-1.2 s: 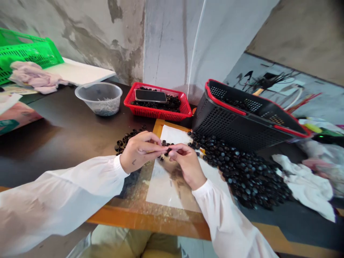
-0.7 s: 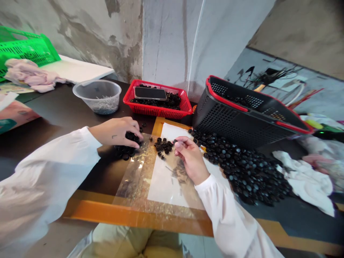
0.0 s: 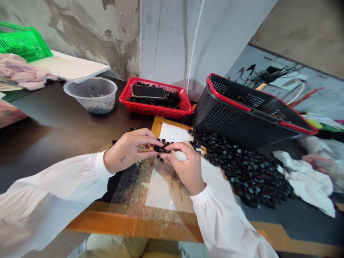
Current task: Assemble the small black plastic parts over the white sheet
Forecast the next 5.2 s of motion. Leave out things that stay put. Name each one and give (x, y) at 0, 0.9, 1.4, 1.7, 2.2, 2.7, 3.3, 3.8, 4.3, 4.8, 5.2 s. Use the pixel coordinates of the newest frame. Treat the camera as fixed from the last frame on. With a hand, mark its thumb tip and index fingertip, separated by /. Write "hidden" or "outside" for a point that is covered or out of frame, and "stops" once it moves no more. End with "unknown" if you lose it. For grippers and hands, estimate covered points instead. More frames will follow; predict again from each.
small round black plastic cap: (159, 149) (158, 153) (159, 155) (159, 156) (159, 155) (159, 154) (159, 156) (158, 155) (159, 156) (160, 158) (163, 159)
small black plastic insert: (166, 150) (161, 154) (162, 155) (162, 156) (162, 154) (162, 154) (163, 156) (162, 155) (161, 156) (161, 159) (164, 160)
left hand: (159, 152)/(164, 146) (159, 155)/(162, 150) (159, 155)/(162, 151) (159, 157)/(162, 155) (159, 156)/(162, 151) (158, 157)/(161, 151) (161, 163)/(161, 153) (160, 161)/(159, 152) (160, 158)/(164, 150) (159, 161)/(165, 154) (161, 162)/(167, 156)
right hand: (162, 153)/(165, 150) (159, 156)/(163, 153) (159, 157)/(163, 154) (160, 156)/(163, 155) (161, 156)/(165, 152) (160, 157)/(164, 153) (160, 158)/(164, 157) (160, 158)/(164, 155) (158, 161)/(164, 151) (158, 163)/(157, 150) (162, 162)/(158, 153)

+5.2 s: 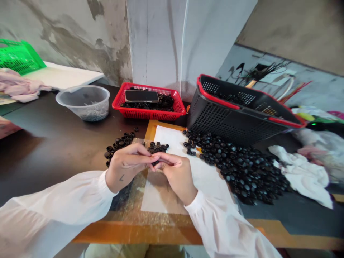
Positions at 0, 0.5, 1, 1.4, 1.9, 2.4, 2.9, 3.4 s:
small round black plastic cap: (155, 163) (182, 147) (217, 142) hidden hidden hidden hidden hidden
small black plastic insert: (156, 163) (182, 147) (217, 142) hidden hidden hidden hidden hidden
left hand: (153, 166)/(158, 159) (123, 127)/(131, 124) (115, 124)/(119, 124) (124, 131)/(129, 129) (128, 132)/(127, 131) (128, 131)/(129, 131) (127, 129)/(129, 129) (126, 129)/(128, 126)
right hand: (156, 165)/(151, 157) (188, 148)/(175, 144) (215, 142)/(213, 134) (212, 139)/(211, 132) (172, 151)/(167, 145) (157, 104)/(152, 94) (148, 105)/(143, 95) (146, 103)/(145, 93)

